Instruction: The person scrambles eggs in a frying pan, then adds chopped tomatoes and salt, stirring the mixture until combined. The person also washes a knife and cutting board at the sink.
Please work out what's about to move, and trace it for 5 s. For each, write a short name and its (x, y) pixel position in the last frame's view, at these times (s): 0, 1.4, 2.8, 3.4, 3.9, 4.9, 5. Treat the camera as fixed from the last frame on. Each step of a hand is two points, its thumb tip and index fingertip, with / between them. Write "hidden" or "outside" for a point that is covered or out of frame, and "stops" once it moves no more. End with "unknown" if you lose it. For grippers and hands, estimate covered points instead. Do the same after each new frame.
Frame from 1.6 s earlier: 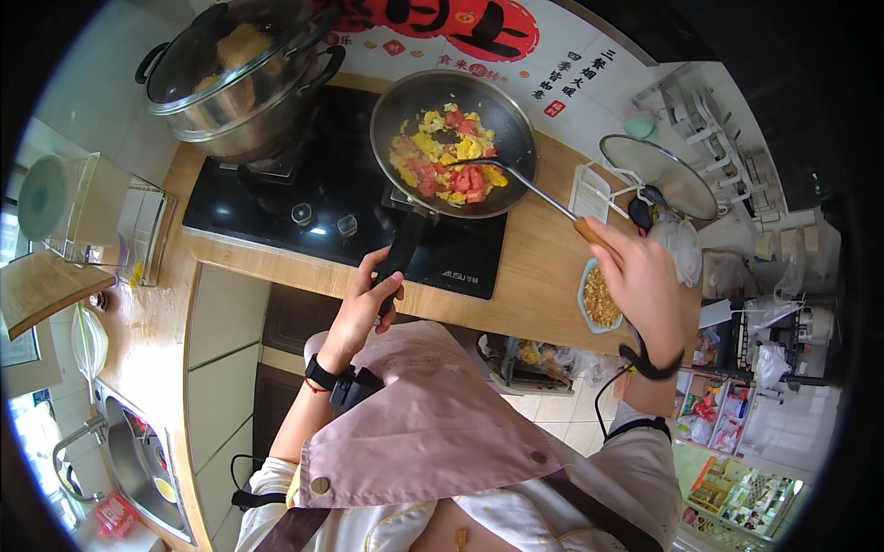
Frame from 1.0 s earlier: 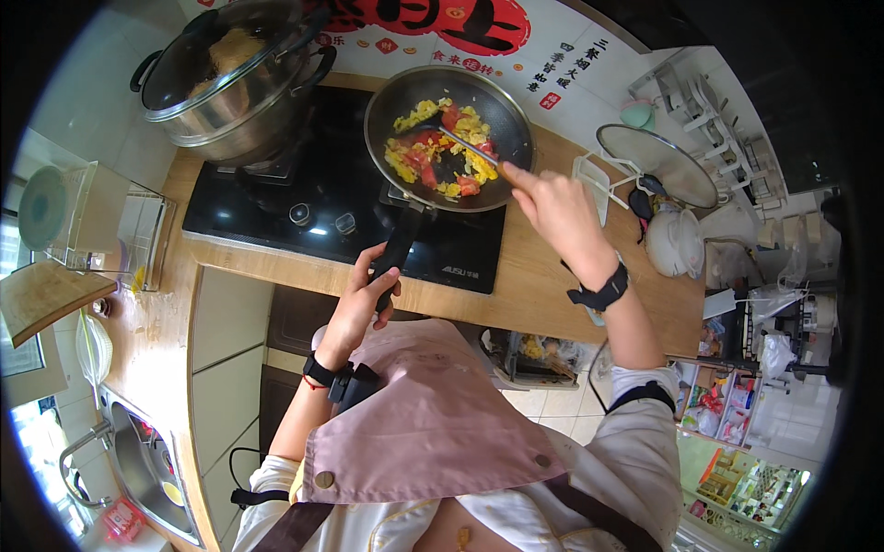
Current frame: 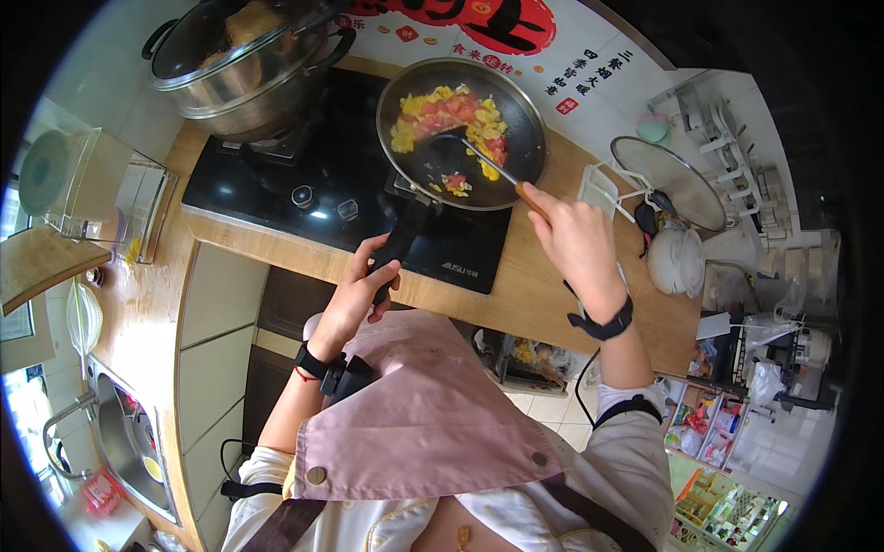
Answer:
metal spatula with wooden handle: (497, 167) (568, 132) (543, 167) (500, 112) (521, 113) (527, 154) (529, 150)
right hand: (540, 221)/(532, 191) (602, 144)/(605, 148) (594, 213)/(588, 181) (559, 144)/(536, 122) (573, 137)/(553, 117) (575, 170)/(567, 173) (575, 173)/(564, 165)

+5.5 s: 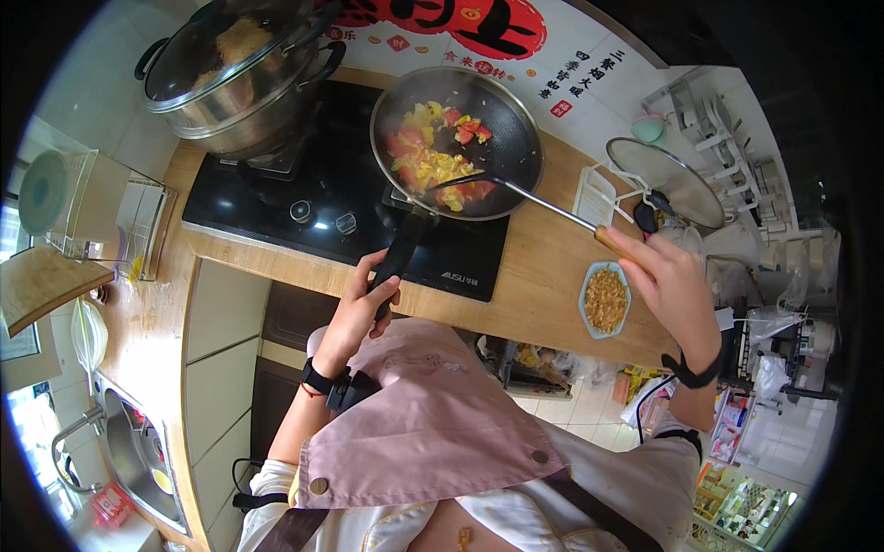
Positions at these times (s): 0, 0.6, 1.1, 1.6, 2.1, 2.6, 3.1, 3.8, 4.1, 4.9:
metal spatula with wooden handle: (552, 207) (491, 160) (502, 138) (510, 163) (485, 170) (485, 176) (512, 162) (530, 208) (566, 208) (550, 189)
right hand: (629, 266)/(614, 234) (566, 204)/(548, 174) (557, 175)/(546, 149) (565, 212)/(561, 182) (540, 216)/(539, 194) (527, 223)/(527, 201) (550, 219)/(554, 195) (584, 261)/(578, 231) (624, 269)/(622, 237) (603, 245)/(603, 218)

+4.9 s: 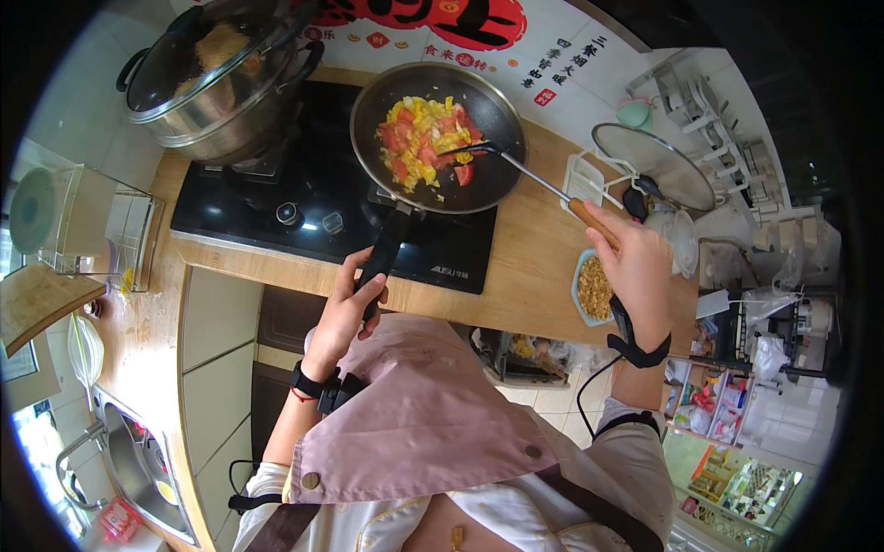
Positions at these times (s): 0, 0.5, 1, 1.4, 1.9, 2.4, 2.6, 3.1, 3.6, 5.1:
metal spatula with wooden handle: (536, 178) (537, 174) (542, 182) (498, 178) (516, 171) (501, 178) (501, 187) (492, 175) (480, 173) (498, 154)
right hand: (592, 231)/(591, 205) (586, 220)/(585, 197) (598, 231)/(598, 207) (551, 227)/(544, 197) (564, 223)/(560, 191) (561, 236)/(554, 206) (553, 237)/(546, 208) (540, 228)/(535, 197) (536, 221)/(530, 191) (553, 188)/(547, 170)

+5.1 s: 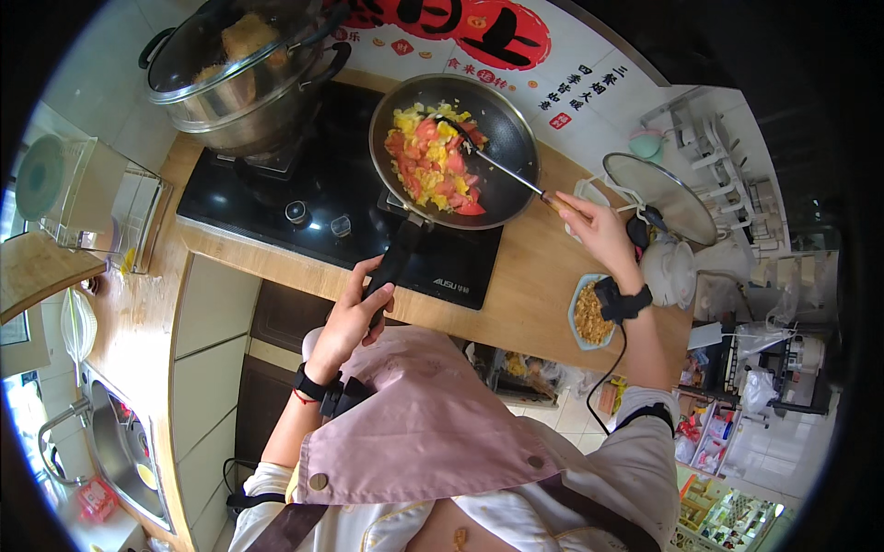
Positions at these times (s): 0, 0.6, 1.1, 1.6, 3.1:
metal spatula with wooden handle: (511, 174) (531, 228) (493, 145) (527, 118) (518, 205)
right hand: (561, 212)/(557, 194) (588, 271)/(582, 244) (569, 169)/(548, 146) (582, 145)/(572, 120) (574, 263)/(570, 226)

